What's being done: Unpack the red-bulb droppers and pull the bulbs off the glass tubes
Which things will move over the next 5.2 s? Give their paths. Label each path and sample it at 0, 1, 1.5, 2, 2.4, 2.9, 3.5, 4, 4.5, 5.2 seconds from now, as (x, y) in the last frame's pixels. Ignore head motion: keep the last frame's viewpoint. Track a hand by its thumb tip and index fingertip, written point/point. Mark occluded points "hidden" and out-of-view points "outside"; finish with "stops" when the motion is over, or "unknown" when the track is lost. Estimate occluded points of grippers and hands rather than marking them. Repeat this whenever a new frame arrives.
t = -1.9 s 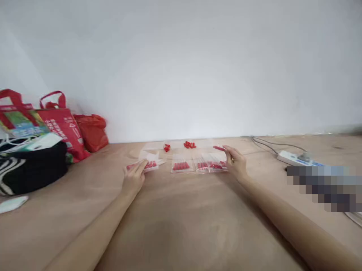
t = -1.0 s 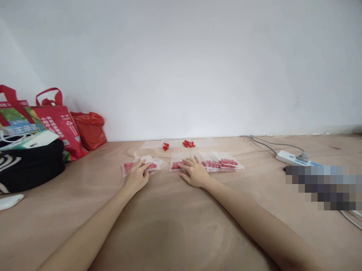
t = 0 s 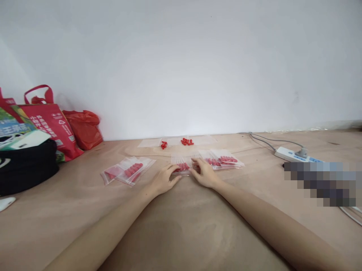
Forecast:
clear zip bag of red-bulb droppers: (181, 165) (179, 168) (180, 169) (180, 169) (181, 169) (180, 168) (180, 168) (179, 170) (183, 182) (179, 186)
left hand: (181, 177)/(183, 170) (180, 176)/(179, 170) (177, 175)/(179, 180) (180, 177)/(180, 181) (179, 178)/(181, 182) (180, 176)/(180, 180) (181, 177)/(184, 179) (177, 172)/(179, 176) (175, 172)/(176, 162) (172, 192)/(175, 179)
right hand: (190, 170)/(190, 161) (189, 172)/(186, 175) (186, 176)/(188, 178) (187, 178)/(189, 180) (186, 180)/(190, 179) (185, 182)/(188, 178) (184, 176)/(183, 179) (183, 178)/(182, 181) (196, 186)/(199, 187) (189, 192)/(183, 182)

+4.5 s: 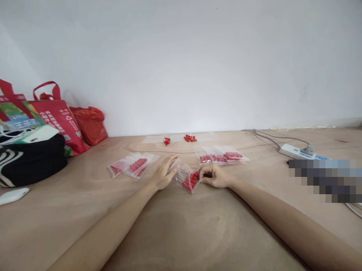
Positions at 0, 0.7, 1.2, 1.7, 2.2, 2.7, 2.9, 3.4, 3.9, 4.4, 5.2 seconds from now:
clear zip bag of red-bulb droppers: (186, 177) (183, 180) (180, 179) (180, 179) (180, 180) (179, 180) (174, 179) stops
bunch of red-bulb glass droppers: hidden hidden hidden (189, 180) (191, 179) (195, 179) (202, 176) (206, 172) (204, 159) (191, 168) (191, 168)
left hand: (178, 167)/(180, 158) (176, 187)/(178, 174) (175, 185)/(177, 177) (175, 184)/(176, 180) (173, 184)/(173, 180) (170, 182)/(172, 180) (163, 182)/(164, 182) (164, 188)/(172, 179) (163, 186)/(169, 181) stops
right hand: (199, 181)/(201, 182) (192, 186)/(187, 176) (193, 185)/(190, 180) (196, 185)/(191, 175) (198, 180)/(196, 175) (196, 182)/(193, 176) (201, 180)/(201, 175) (205, 173)/(204, 170) (202, 156)/(200, 154) (188, 173)/(192, 170) (191, 171)/(191, 168)

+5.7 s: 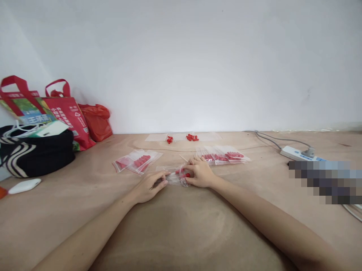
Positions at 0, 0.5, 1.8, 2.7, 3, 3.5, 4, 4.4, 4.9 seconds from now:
clear zip bag of red-bulb droppers: (175, 176) (175, 177) (174, 177) (170, 176) (172, 177) (165, 176) (111, 170) (109, 173) (109, 173)
clear zip bag of red-bulb droppers: (144, 161) (144, 161) (144, 161) (144, 161) (144, 161) (144, 161) (144, 161) (146, 162) (167, 166)
small bunch of red-bulb glass droppers: (183, 174) (183, 174) (205, 160) (195, 165) (197, 161) stops
left hand: (167, 182)/(165, 184) (168, 186)/(173, 170) (165, 184)/(171, 179) (164, 169)/(163, 167) (163, 170)/(167, 169) (154, 165)/(154, 162) (110, 154)/(113, 157) (133, 169)/(143, 161) (160, 168)/(164, 168)
right hand: (184, 180)/(181, 171) (185, 179)/(183, 169) (211, 162)/(209, 160) (191, 172)/(187, 166) (185, 177)/(180, 177) (188, 182)/(186, 184) (188, 182)/(185, 182) (188, 181)/(186, 182) (189, 178)/(185, 172)

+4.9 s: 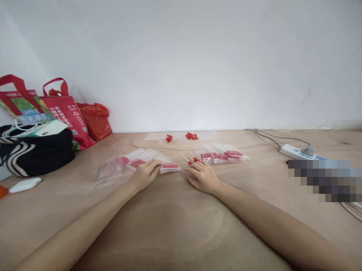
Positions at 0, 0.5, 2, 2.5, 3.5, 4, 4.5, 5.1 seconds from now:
clear zip bag of red-bulb droppers: (166, 165) (172, 167) (172, 164) (170, 163) (171, 168) (180, 178) (177, 182) (177, 182)
left hand: (159, 167)/(163, 167) (172, 180)/(172, 175) (177, 173)/(178, 176) (174, 172)/(175, 176) (168, 167)/(168, 170) (173, 181)/(177, 169) (172, 187)/(175, 175) (173, 184)/(174, 178)
right hand: (188, 177)/(184, 171) (183, 172)/(183, 173) (181, 173)/(181, 174) (178, 174)/(178, 177) (179, 177)/(176, 180) (193, 179)/(193, 181) (188, 192)/(183, 175) (186, 189)/(182, 181)

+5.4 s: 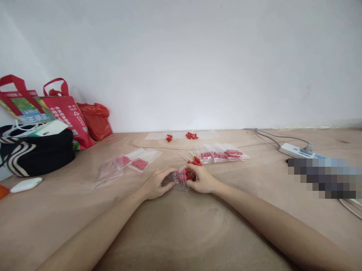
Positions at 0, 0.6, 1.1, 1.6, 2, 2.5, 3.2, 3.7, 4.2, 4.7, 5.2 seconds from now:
clear zip bag of red-bulb droppers: (178, 179) (177, 177) (175, 177) (170, 178) (170, 178) (170, 178) (172, 178) (189, 157) (254, 155) stops
clear zip bag of red-bulb droppers: (142, 161) (142, 161) (142, 161) (142, 161) (142, 161) (142, 161) (142, 161) (142, 161) (144, 160) (167, 169) (166, 169)
bunch of red-bulb glass droppers: (186, 175) (189, 171) (209, 151) (188, 153) (187, 157) (187, 159) (184, 160) stops
left hand: (175, 183)/(179, 172) (174, 183)/(179, 170) (167, 188)/(173, 168) (178, 157)/(177, 154) (186, 158)/(181, 153) (187, 155)/(185, 151) (165, 179)/(170, 169) (148, 172)/(151, 161) (138, 167)/(141, 170) (172, 181)/(171, 179) (169, 184)/(166, 182)
right hand: (189, 183)/(182, 177) (182, 178)/(185, 172) (209, 150)/(211, 148) (189, 156)/(187, 153) (190, 154)/(193, 153) (192, 155)/(192, 155) (178, 171)/(182, 175) (207, 155)/(209, 155) (251, 155)/(269, 151) (194, 179)/(192, 174) (180, 174)/(180, 175)

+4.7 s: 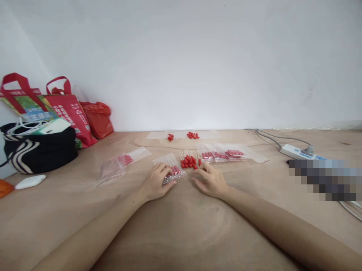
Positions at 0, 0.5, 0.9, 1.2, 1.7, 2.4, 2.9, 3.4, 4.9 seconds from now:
clear zip bag of red-bulb droppers: (170, 169) (168, 168) (169, 167) (169, 167) (168, 168) (169, 167) (169, 169) (166, 173) (172, 182)
left hand: (174, 181)/(172, 179) (171, 183)/(167, 181) (170, 177)/(171, 181) (169, 178)/(170, 182) (171, 178)/(173, 181) (169, 175)/(167, 179) (165, 174)/(164, 180) (166, 177)/(166, 182) (166, 182)/(167, 178)
right hand: (195, 179)/(193, 173) (181, 174)/(182, 174) (179, 176)/(179, 174) (177, 179)/(176, 177) (179, 177)/(179, 179) (177, 177)/(172, 178) (172, 181)/(170, 184) (177, 178)/(174, 180) (177, 188)/(183, 181)

